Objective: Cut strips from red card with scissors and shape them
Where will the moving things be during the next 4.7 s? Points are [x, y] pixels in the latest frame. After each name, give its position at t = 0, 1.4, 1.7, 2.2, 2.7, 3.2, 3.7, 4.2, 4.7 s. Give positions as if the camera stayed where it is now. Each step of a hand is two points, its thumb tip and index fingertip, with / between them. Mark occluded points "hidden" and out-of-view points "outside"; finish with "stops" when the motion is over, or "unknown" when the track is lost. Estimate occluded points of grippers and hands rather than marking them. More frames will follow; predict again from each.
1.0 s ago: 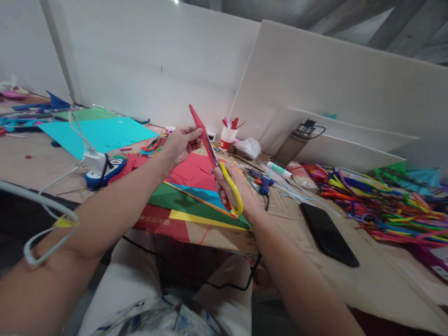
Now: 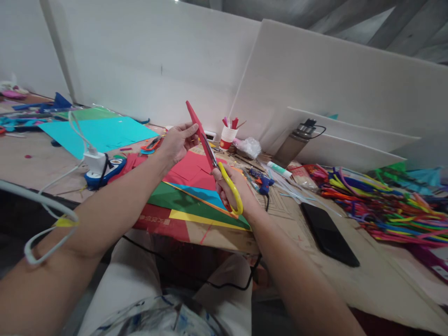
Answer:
red card strip: [199, 129] [200, 130] [204, 135] [204, 135] [204, 136] [206, 140] stops
left hand: [200, 124]/[197, 127] [201, 124]/[199, 128] [203, 127]/[201, 130] [203, 127]/[202, 130] [203, 126]/[200, 130] [204, 126]/[201, 130] [206, 128]/[203, 132] stops

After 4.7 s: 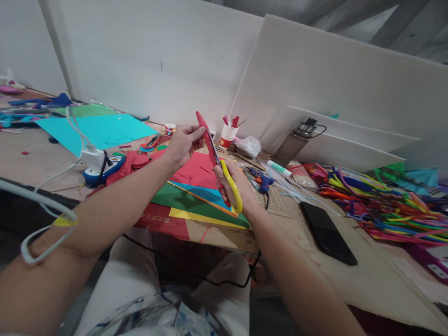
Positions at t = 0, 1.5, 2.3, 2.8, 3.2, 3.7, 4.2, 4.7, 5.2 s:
red card strip: [208, 140] [207, 144] [208, 147] [209, 149] [209, 151] [209, 151] [210, 153] stops
left hand: [208, 127]/[206, 131] [205, 123]/[202, 128] [203, 122]/[201, 129] [205, 124]/[202, 130] [205, 124]/[201, 130] [202, 122]/[198, 128] stops

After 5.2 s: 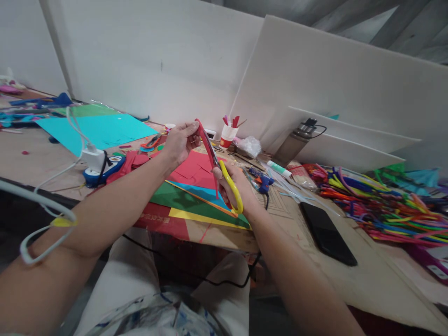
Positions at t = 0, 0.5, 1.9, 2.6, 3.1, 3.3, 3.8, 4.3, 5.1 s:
red card strip: [211, 155] [212, 157] [214, 159] [214, 161] [216, 162] [216, 162] [217, 163] stops
left hand: [201, 121]/[198, 128] [203, 123]/[201, 131] [204, 124]/[203, 131] [205, 123]/[202, 131] [207, 123]/[203, 133] [208, 123]/[203, 133] [208, 126]/[204, 134] [210, 126]/[203, 135] [210, 129]/[203, 136]

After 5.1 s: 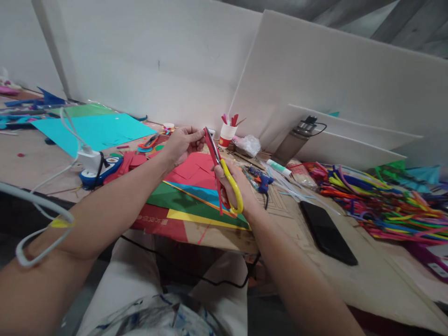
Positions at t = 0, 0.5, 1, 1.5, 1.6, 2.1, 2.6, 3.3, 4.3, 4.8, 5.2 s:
yellow-handled scissors: [224, 168] [224, 168] [225, 169] [224, 169] [225, 169] [225, 169] [230, 172] [227, 179] [229, 177] [229, 177] [226, 179]
red card strip: [216, 165] [216, 165] [216, 166] [216, 166] [216, 167] [216, 168] [192, 164] [203, 169] [222, 179] [220, 172] [207, 163]
left hand: [208, 128]/[201, 136] [208, 130]/[201, 136] [209, 131]/[200, 138] [210, 131]/[200, 138] [210, 131]/[200, 138] [206, 134]/[201, 139] [191, 128]/[191, 131] [196, 133]/[195, 136] [213, 144]/[213, 162] [223, 154]/[217, 159] [206, 143]/[200, 148]
right hand: [214, 166]/[213, 173] [213, 164]/[214, 173] [211, 167]/[214, 174] [210, 167]/[215, 175] [211, 166]/[215, 175] [213, 165]/[212, 174] [218, 168]/[222, 172] [231, 183]/[233, 181] [232, 157]/[223, 157] [224, 150]/[217, 144] [228, 187]/[231, 186]

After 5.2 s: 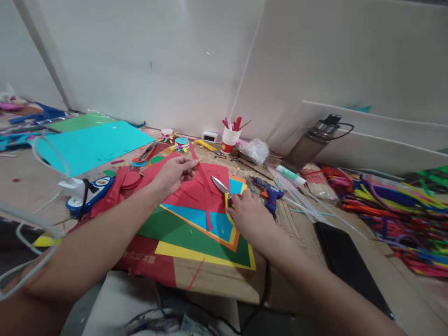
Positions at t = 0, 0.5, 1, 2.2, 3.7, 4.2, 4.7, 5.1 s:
yellow-handled scissors: [227, 196] [240, 188] [231, 183] [226, 192] [220, 198] stops
red card strip: [204, 183] [210, 190] [206, 184] [202, 181] [201, 183] [200, 182] stops
left hand: [201, 161]/[195, 165] [193, 159]/[190, 162] [193, 158]/[190, 161] [190, 155]/[187, 158] stops
right hand: [229, 207]/[233, 204] [238, 200]/[233, 186] [212, 188]/[218, 178] [214, 193]/[216, 195] [207, 198]/[213, 207] unknown

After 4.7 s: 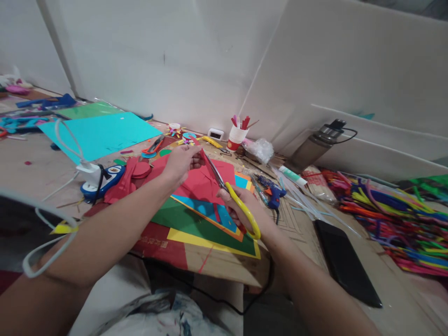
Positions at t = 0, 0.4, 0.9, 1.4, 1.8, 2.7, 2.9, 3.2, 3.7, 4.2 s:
red card strip: [209, 173] [209, 172] [207, 162] [207, 163] [204, 154] [210, 163] [209, 163] [209, 163] [209, 157] [209, 157]

